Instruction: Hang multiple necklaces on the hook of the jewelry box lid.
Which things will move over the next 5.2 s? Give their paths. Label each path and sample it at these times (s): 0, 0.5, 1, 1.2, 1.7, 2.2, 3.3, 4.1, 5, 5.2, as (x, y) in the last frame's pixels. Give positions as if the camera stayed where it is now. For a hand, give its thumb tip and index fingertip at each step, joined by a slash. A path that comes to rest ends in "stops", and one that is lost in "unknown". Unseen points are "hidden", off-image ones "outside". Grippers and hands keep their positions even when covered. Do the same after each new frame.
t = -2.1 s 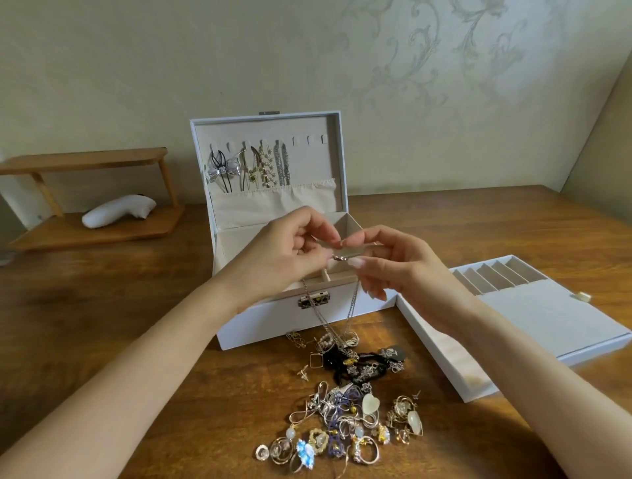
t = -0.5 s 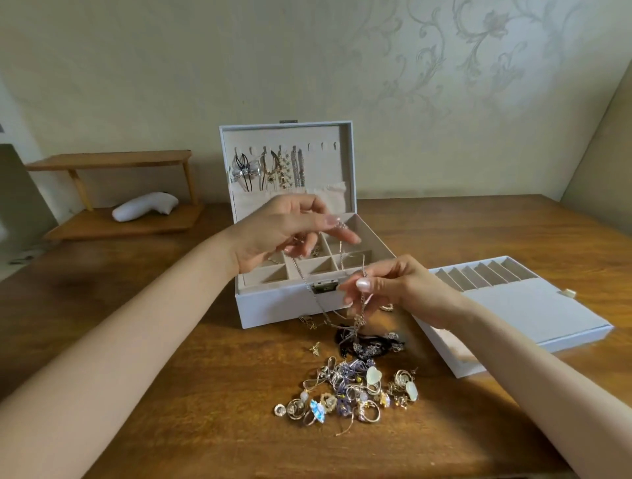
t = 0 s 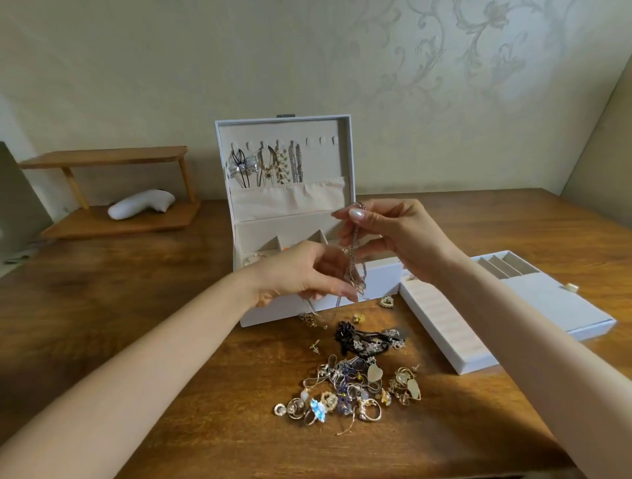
silver chain necklaces: (354, 267) (335, 268) (325, 282) (327, 292) (316, 296) (319, 293) (327, 217) (323, 183) (319, 172) (312, 163)
left hand: (353, 295)/(357, 279) (347, 258)/(353, 259) (344, 251)/(340, 265) (345, 259)/(339, 273) (331, 252)/(333, 265) (339, 254)/(340, 269) (313, 190)/(314, 191) (313, 135)/(315, 142) (304, 111)/(302, 114) (271, 107)/(272, 111)
right hand: (352, 216)/(336, 219) (361, 249)/(364, 243) (349, 279)/(349, 273) (360, 268)/(357, 269) (367, 262)/(367, 263) (347, 290)/(342, 264) (340, 214)/(328, 207) (327, 145)/(327, 142) (327, 180)/(327, 181) (340, 198)/(340, 200)

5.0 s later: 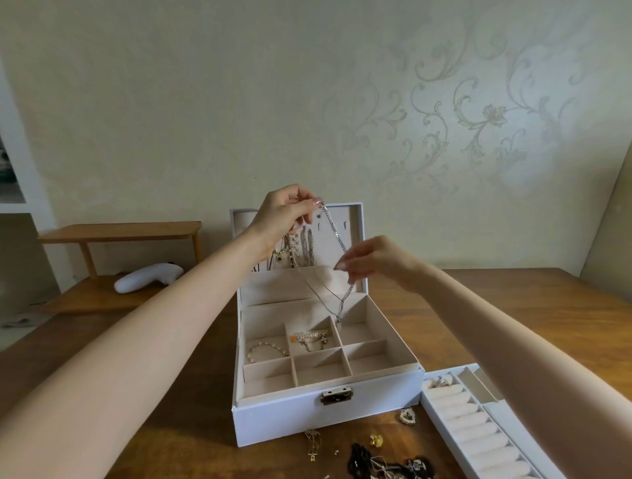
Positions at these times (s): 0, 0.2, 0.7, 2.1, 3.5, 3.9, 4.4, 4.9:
silver chain necklaces: (331, 262) (324, 253) (316, 258) (347, 290) (361, 286) (340, 280) (359, 283) (337, 288)
left hand: (318, 205)/(316, 208) (286, 200)/(286, 204) (281, 217)/(272, 219) (348, 329)/(349, 310) (349, 290)/(350, 279) (353, 254)/(351, 258) (358, 273)/(353, 262) (350, 265)/(341, 269)
right hand: (339, 269)/(338, 269) (353, 286)/(353, 289) (369, 283)/(357, 265) (354, 257)/(350, 249) (373, 263)/(367, 246) (374, 255)/(366, 239) (376, 252)/(361, 246) (366, 249)/(357, 243)

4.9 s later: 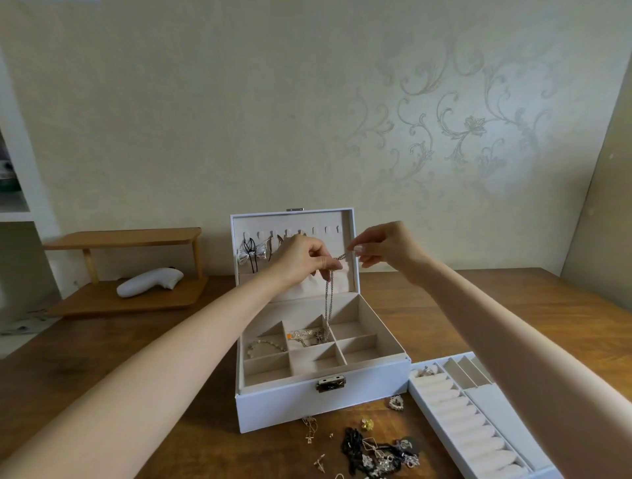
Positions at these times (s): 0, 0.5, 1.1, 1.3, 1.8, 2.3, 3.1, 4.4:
silver chain necklaces: (330, 286) (329, 274) (327, 241) (322, 247) (326, 273) (330, 286) (321, 297) (320, 284)
left hand: (342, 265)/(333, 269) (331, 268)/(322, 265) (283, 227)/(284, 226) (291, 215)/(291, 216) (317, 239)/(331, 219) (328, 267)/(338, 238) (331, 269)/(323, 272) (315, 257)/(310, 248)
right hand: (356, 251)/(347, 245) (353, 243)/(353, 248) (396, 253)/(391, 254) (394, 257)/(385, 257) (359, 290)/(358, 287) (323, 241)/(328, 244) (344, 243)/(346, 245) (349, 234)/(360, 246)

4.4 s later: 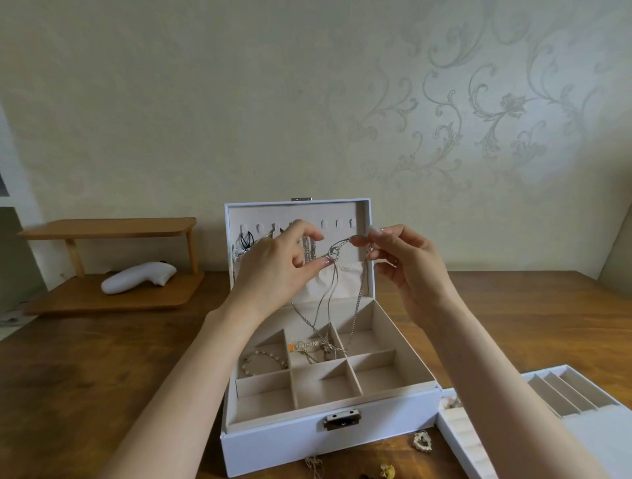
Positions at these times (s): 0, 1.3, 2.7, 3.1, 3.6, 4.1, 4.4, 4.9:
silver chain necklaces: (331, 291) (326, 306) (339, 260) (346, 239) (343, 264) (327, 278) (321, 280) (315, 263)
left hand: (325, 257)/(319, 246) (330, 275)/(318, 276) (319, 267)/(320, 266) (319, 288)/(323, 290) (361, 254)/(362, 274) (339, 248)/(344, 249) (334, 250)/(334, 252) (327, 224)/(326, 230)
right hand: (369, 230)/(382, 245) (340, 276)/(345, 269) (374, 196)/(377, 207) (379, 156)/(380, 166) (338, 181)/(342, 199) (344, 230)/(346, 235) (368, 254)/(366, 255) (333, 290)/(334, 289)

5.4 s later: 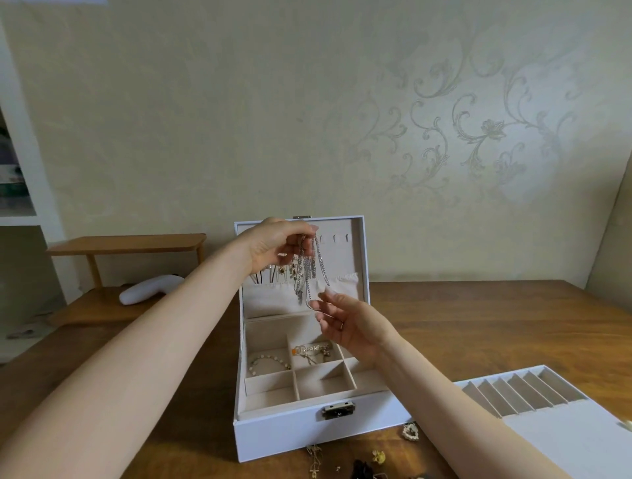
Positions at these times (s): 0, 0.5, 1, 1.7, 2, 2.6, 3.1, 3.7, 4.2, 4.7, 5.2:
silver chain necklaces: (308, 274) (307, 280) (317, 278) (329, 263) (334, 267) (330, 265) (332, 265) (332, 267) stops
left hand: (318, 234)/(313, 238) (321, 242)/(316, 249) (329, 245)/(327, 242) (317, 230)/(316, 233) (311, 226)/(307, 229) (307, 231)/(302, 225) (301, 234)/(299, 218) (302, 238)/(299, 218) (319, 240)/(299, 216) (324, 235)/(302, 212) (328, 243)/(311, 215)
right hand: (320, 294)/(317, 299) (325, 286)/(335, 272) (328, 254)/(324, 248) (336, 238)/(336, 238) (334, 236)/(334, 240) (334, 235)/(334, 237) (335, 235)/(337, 238) (334, 244)/(342, 245) (332, 255)/(335, 253) (334, 294)/(341, 294) (342, 300)/(344, 297)

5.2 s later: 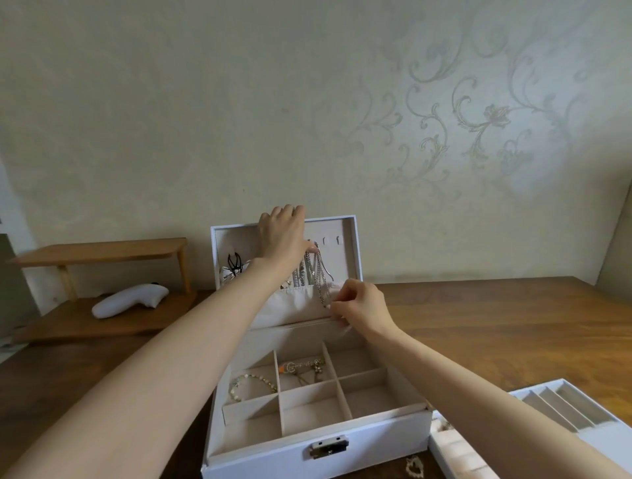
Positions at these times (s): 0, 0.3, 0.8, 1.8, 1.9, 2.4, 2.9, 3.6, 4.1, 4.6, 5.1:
silver chain necklaces: (320, 277) (320, 275) (321, 269) (317, 271) (318, 272) (317, 262) (317, 271) stops
left hand: (318, 246)/(299, 215) (317, 243)/(299, 215) (314, 300)/(322, 289) (299, 294)/(291, 295) (294, 279)/(288, 286) (307, 288)/(316, 284) (324, 240)/(302, 215) stops
right hand: (335, 309)/(336, 307) (330, 308)/(333, 303) (334, 296)/(333, 296) (332, 313)/(329, 309) (331, 313)/(327, 308) (317, 303)/(312, 286) (318, 294)/(323, 287) (324, 319)/(318, 317) (335, 326)/(318, 323) (323, 290)/(322, 293) (333, 280)/(332, 296)

